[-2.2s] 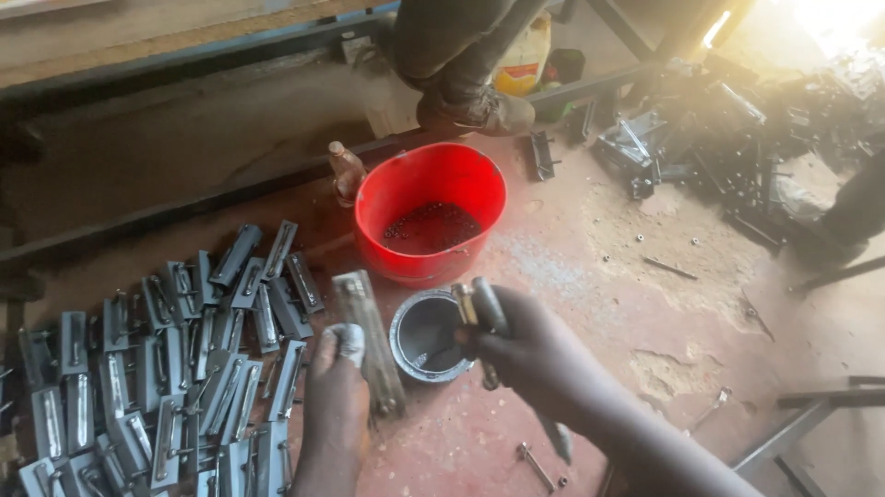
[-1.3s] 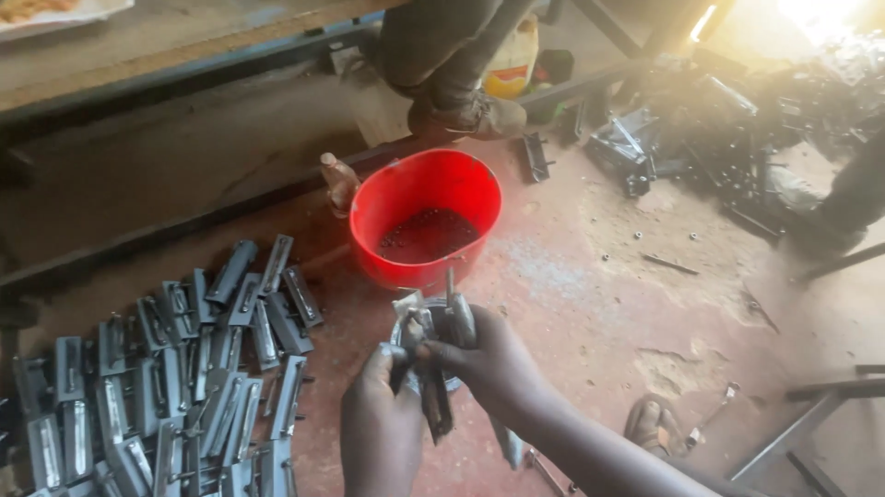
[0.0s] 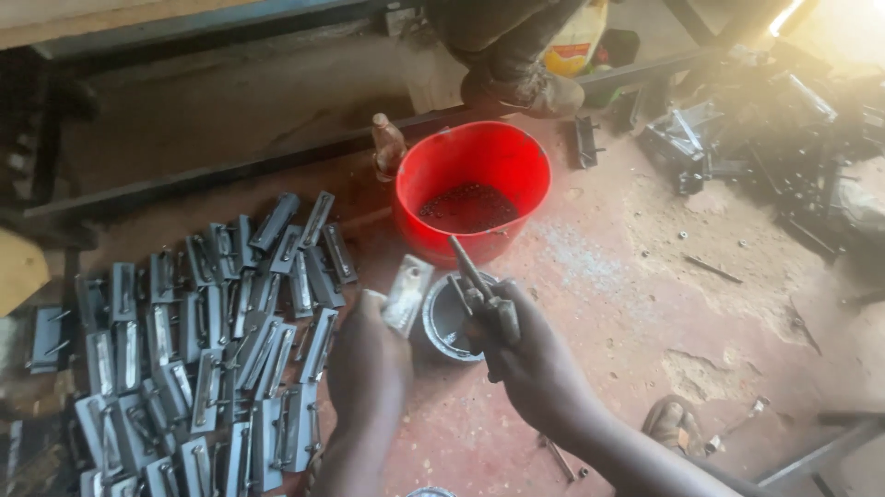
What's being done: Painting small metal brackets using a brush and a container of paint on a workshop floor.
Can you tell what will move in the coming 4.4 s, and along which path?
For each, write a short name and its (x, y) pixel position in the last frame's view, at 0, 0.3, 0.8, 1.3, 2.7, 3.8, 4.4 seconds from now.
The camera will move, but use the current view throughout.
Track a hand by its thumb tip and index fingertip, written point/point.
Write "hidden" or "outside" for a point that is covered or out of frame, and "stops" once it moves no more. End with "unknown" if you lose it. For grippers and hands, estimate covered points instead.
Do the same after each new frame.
metal angle bracket: (398, 312) (369, 314) (437, 361) (472, 277) (498, 304) (438, 260) (488, 285)
paintbrush: (523, 352) (519, 421) (541, 346) (557, 316) (539, 268) (606, 222) (512, 228)
metal U-bolt: (483, 311) (472, 399) (443, 441) stops
metal U-bolt: (473, 277) (468, 385) (446, 453) stops
left hand: (391, 325)/(397, 314) (353, 309)/(365, 301) (436, 331)/(451, 336) (442, 305)/(446, 297) (448, 318)/(468, 303) (376, 283)/(379, 271) (428, 300)/(439, 294)
right hand: (474, 329)/(480, 323) (469, 397)/(465, 386) (475, 295)/(481, 290) (539, 246)/(528, 266) (538, 248)/(543, 271) (612, 213)/(614, 220) (543, 206)/(536, 222)

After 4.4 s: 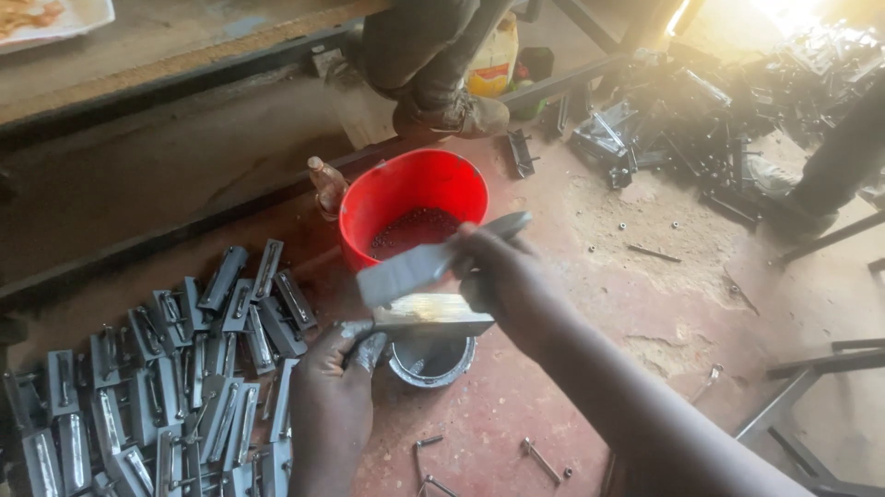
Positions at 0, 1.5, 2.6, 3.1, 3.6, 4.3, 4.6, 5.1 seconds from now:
metal angle bracket: (430, 316) (368, 306) (366, 310) (370, 307) (375, 309) (370, 320) (350, 293) (437, 331)
paintbrush: (442, 258) (493, 239) (488, 258) (489, 234) (429, 293) (420, 286) (496, 252) (445, 257)
left hand: (373, 341)/(383, 333) (317, 348)/(322, 324) (304, 339)/(305, 330) (315, 344)/(313, 325) (333, 341)/(325, 324) (338, 338)/(337, 317) (289, 340)/(293, 323) (388, 347)/(400, 334)
right hand: (467, 233)/(465, 248) (500, 222)/(489, 237) (495, 242)/(490, 249) (490, 235)/(477, 237) (440, 276)/(430, 280) (426, 276)/(421, 290) (494, 240)/(485, 250) (447, 241)/(443, 261)

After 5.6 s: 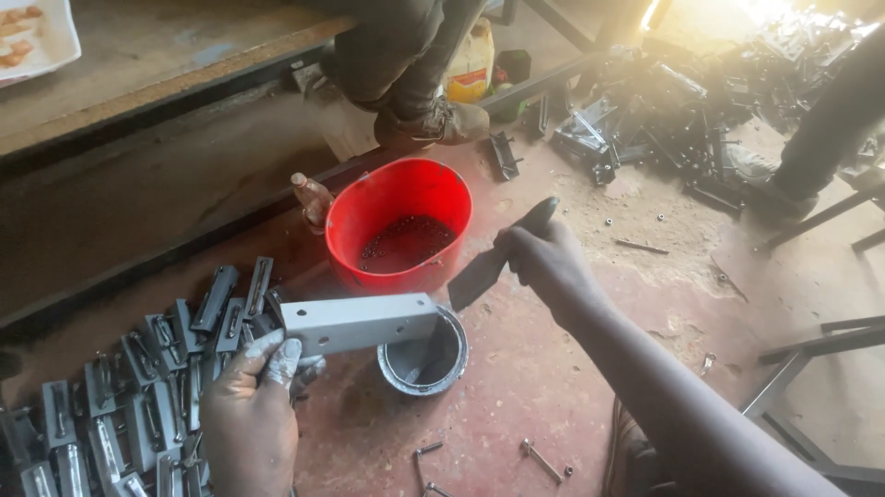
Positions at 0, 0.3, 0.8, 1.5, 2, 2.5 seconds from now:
metal angle bracket: (359, 323) (373, 341) (345, 330) (328, 406) (317, 366) (335, 356)
paintbrush: (503, 253) (450, 259) (464, 257) (488, 236) (481, 237) (427, 281)
left hand: (294, 343)/(300, 335) (316, 350)/(317, 337) (281, 383)/(277, 351) (293, 403)/(325, 386) (303, 377)/(302, 389) (279, 388)/(282, 362)
right hand: (504, 240)/(502, 253) (455, 245)/(449, 256) (472, 251)/(461, 252) (493, 221)/(478, 230) (484, 218)/(471, 230) (432, 268)/(419, 276)

